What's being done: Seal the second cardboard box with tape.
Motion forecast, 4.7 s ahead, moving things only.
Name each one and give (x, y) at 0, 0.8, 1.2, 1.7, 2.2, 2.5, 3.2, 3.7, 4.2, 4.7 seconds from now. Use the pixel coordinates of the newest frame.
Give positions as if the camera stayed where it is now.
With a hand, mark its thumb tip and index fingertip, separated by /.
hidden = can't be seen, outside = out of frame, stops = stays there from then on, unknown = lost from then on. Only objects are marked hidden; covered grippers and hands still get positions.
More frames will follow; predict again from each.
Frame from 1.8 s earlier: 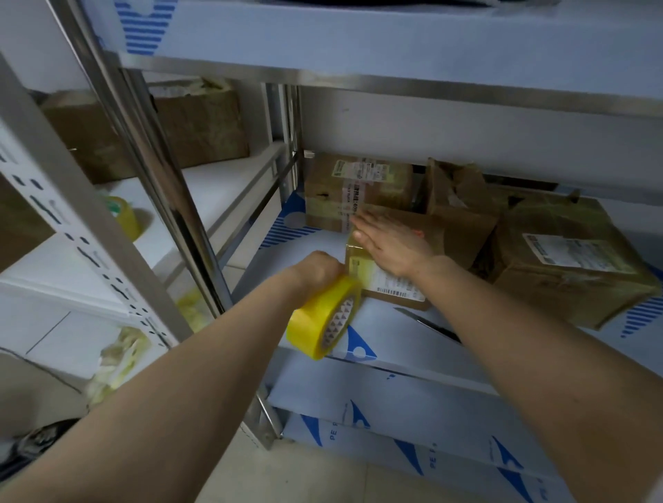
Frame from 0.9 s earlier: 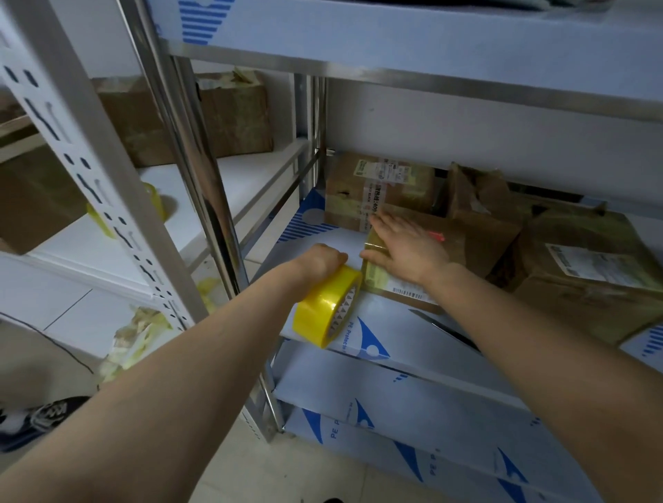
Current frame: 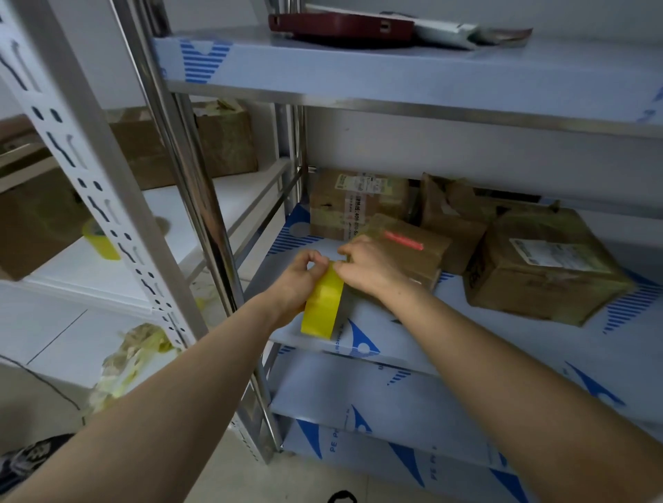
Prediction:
yellow tape roll: (324, 302) (322, 295) (318, 296) (325, 298) (325, 300) (314, 285) (307, 291) stops
small cardboard box with red sticker: (402, 255) (402, 255) (402, 255) (402, 255) (402, 255) (402, 255) (405, 263) (397, 227) (639, 263) outside
left hand: (328, 257)/(327, 265) (325, 263)/(319, 262) (310, 256)/(313, 262) (316, 275)/(311, 267) (313, 259)/(316, 264) (325, 252)/(317, 251) (349, 245)/(329, 224) (367, 191)/(359, 202) (588, 229)/(581, 212) outside
right hand: (334, 262)/(335, 250) (327, 251)/(328, 251) (327, 260)/(321, 238) (320, 261)/(321, 259) (320, 261)/(326, 259) (321, 262)/(341, 243) (401, 283)/(431, 240) (410, 264)/(439, 214) outside outside

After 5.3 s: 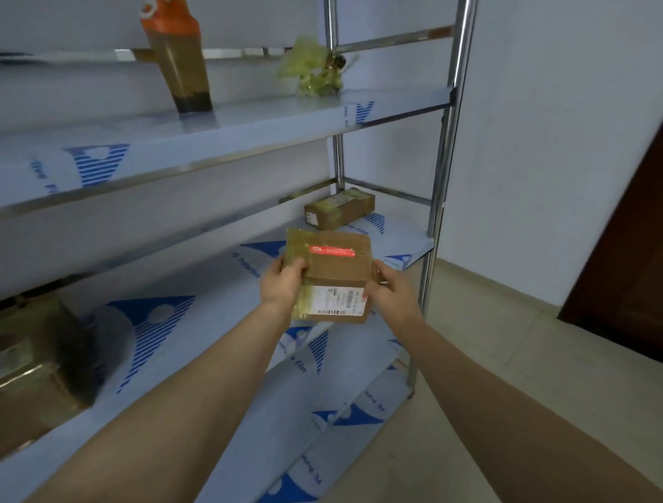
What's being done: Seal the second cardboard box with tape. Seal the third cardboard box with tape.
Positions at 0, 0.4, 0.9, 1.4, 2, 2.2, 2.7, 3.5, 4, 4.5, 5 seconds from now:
small cardboard box with red sticker: (329, 275) (337, 233) (294, 226) (289, 220) stops
left hand: (302, 262)/(301, 260) (320, 217)/(310, 218) (295, 215)/(287, 220) (303, 219)/(280, 218) (316, 218)/(291, 211) (312, 230)/(280, 224) (224, 309)/(174, 304) outside outside unknown
right hand: (363, 286)/(356, 279) (365, 235)/(358, 219) (326, 218)/(316, 206) (325, 211)/(313, 199) (322, 217)/(309, 201) (317, 229)/(304, 215) (227, 297)/(216, 294) outside outside unknown

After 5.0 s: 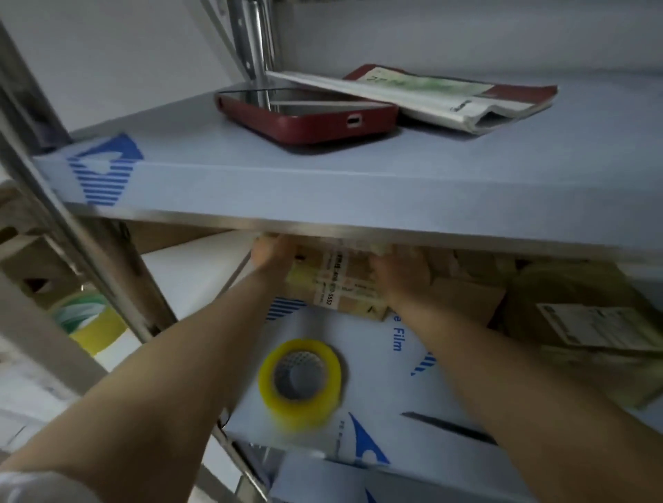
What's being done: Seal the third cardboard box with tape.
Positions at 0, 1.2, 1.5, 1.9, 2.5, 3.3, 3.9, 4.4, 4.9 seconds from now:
cardboard box with printed white tape: (336, 278) (446, 387) (440, 385) (440, 383) (447, 379) (393, 346) (420, 337) (424, 369) (465, 438)
left hand: (295, 238)/(300, 242) (372, 329)/(390, 344) (380, 350)/(362, 307) (366, 314)/(364, 318) (402, 345)/(406, 303) (316, 291)/(348, 319) (316, 352)/(343, 282) (332, 298)/(351, 304) (399, 349)/(392, 389)
right hand: (375, 266)/(372, 269) (527, 362)/(513, 336) (522, 361)/(543, 336) (554, 347)/(546, 345) (569, 386)/(509, 407) (479, 388)/(482, 348) (555, 364)/(488, 375) (536, 378)/(495, 383) (649, 421)/(609, 441)

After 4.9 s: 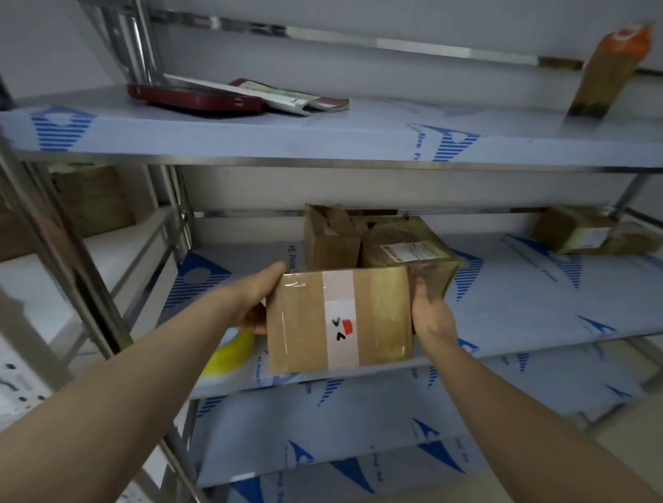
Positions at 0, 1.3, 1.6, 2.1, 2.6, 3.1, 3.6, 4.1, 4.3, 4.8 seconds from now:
left hand: (290, 269)/(290, 299) (382, 309)/(380, 274) (382, 308)/(381, 274) (385, 307)/(380, 273) (345, 305)/(304, 242) (333, 320)/(282, 253) (335, 319)/(287, 256) stops
right hand: (424, 279)/(417, 305) (412, 321)/(401, 291) (411, 329)/(397, 302) (411, 336)/(396, 298) (353, 271)/(338, 247) (297, 278)/(291, 264) (305, 279)/(300, 264) stops

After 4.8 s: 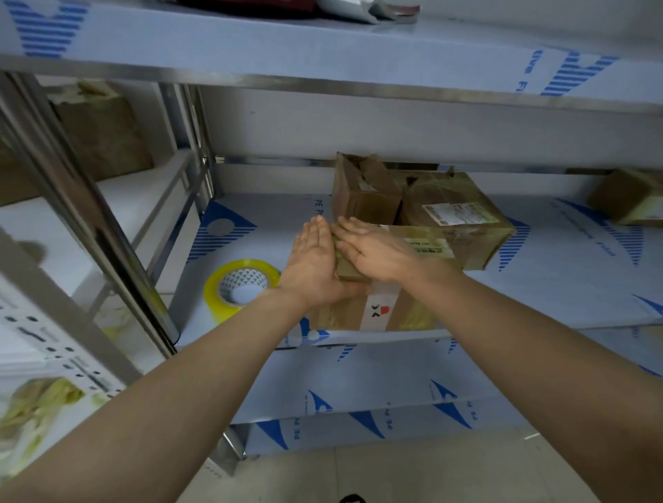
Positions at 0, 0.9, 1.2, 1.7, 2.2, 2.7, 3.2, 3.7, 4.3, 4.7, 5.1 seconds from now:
yellow tape roll: (243, 289) (243, 289) (243, 289) (243, 289) (243, 289) (243, 289) (297, 307) (409, 296) (404, 265) (401, 248) (409, 250)
cardboard box with printed white tape: (381, 277) (381, 277) (383, 278) (387, 243) (331, 206) (242, 193) (262, 224) (316, 271) stops
left hand: (374, 285)/(325, 213) (383, 289)/(351, 221) (339, 240)/(313, 214) (346, 207)/(352, 210) (247, 163)/(291, 191) (172, 159)/(203, 198) (201, 196)/(233, 227) (274, 247)/(294, 280) (412, 285)/(403, 243) (424, 246)/(396, 232) (401, 233)/(399, 201)
right hand: (338, 243)/(333, 221) (411, 239)/(415, 216) (451, 229)/(434, 248) (434, 222)/(427, 229) (410, 179)/(390, 181) (295, 289)/(275, 270) (289, 329)/(292, 300) (399, 263)/(408, 266) (427, 222)/(407, 242) (370, 296)/(373, 259) (399, 281)/(394, 257)

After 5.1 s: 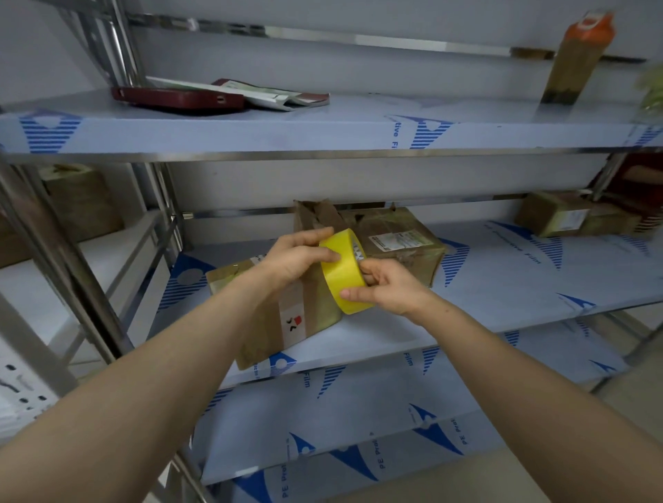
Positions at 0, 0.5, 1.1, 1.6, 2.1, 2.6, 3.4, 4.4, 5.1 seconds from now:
yellow tape roll: (347, 271) (349, 285) (347, 312) (387, 343) (363, 381) (291, 342) (256, 315) (256, 318) (259, 324)
left hand: (338, 257)/(336, 233) (325, 243)/(327, 244) (304, 262)/(316, 255) (347, 287)/(353, 283) (321, 317)/(315, 327) (258, 284)/(253, 286) (227, 244)/(216, 249) (223, 262)/(222, 270) (283, 262)/(248, 258)
right hand: (342, 297)/(337, 279) (337, 291)/(335, 284) (368, 274)/(348, 281) (413, 315)/(372, 310) (355, 411)/(342, 393) (278, 338)/(278, 349) (255, 271)/(259, 286) (254, 275)/(269, 309) (260, 283)/(267, 315)

